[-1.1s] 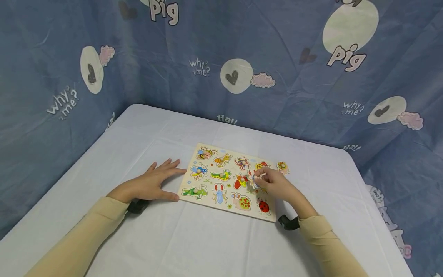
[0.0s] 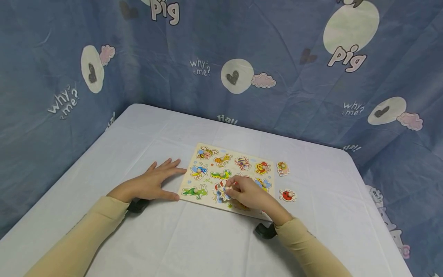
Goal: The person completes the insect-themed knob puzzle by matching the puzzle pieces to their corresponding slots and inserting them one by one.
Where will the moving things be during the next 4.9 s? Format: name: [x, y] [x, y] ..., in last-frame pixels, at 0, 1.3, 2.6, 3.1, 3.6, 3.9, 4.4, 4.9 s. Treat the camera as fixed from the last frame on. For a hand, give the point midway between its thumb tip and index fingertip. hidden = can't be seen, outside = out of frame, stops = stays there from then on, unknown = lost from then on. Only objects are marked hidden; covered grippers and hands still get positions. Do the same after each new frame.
right hand: [219, 190] [212, 193] [213, 194] [217, 190] [230, 182] [241, 178] [262, 166] [275, 162]

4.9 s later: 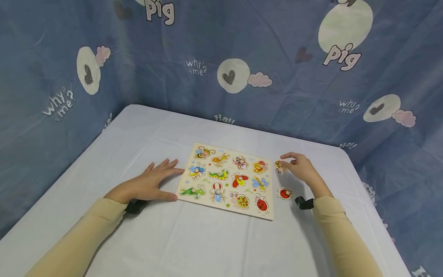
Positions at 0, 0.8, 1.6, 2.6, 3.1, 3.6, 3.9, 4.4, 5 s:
snail puzzle piece: [280, 166] [279, 167] [280, 167] [283, 173] [283, 175] [283, 174] [284, 173] [281, 172] [268, 175]
right hand: [273, 160] [273, 163] [274, 164] [278, 172] [277, 173] [278, 173] [280, 171] [276, 170] [263, 174]

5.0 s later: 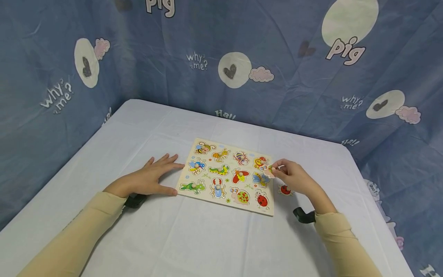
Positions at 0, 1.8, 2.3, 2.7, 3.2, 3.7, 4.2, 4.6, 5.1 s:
snail puzzle piece: [269, 171] [238, 196] stops
right hand: [264, 170] [234, 196] [234, 197] [235, 196] [234, 197] [243, 192] [267, 187] [278, 185] [281, 189]

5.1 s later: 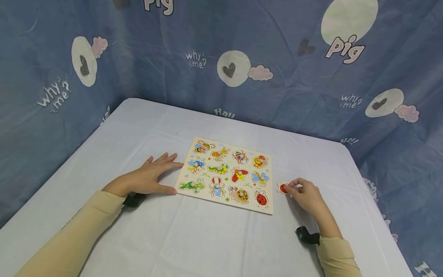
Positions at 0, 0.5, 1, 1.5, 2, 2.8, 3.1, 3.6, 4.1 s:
red ladybug puzzle piece: [284, 189] [285, 189] [287, 192] [287, 191] [284, 191] [263, 195] stops
right hand: [280, 188] [280, 189] [280, 191] [280, 192] [277, 191] [258, 196] [256, 197] stops

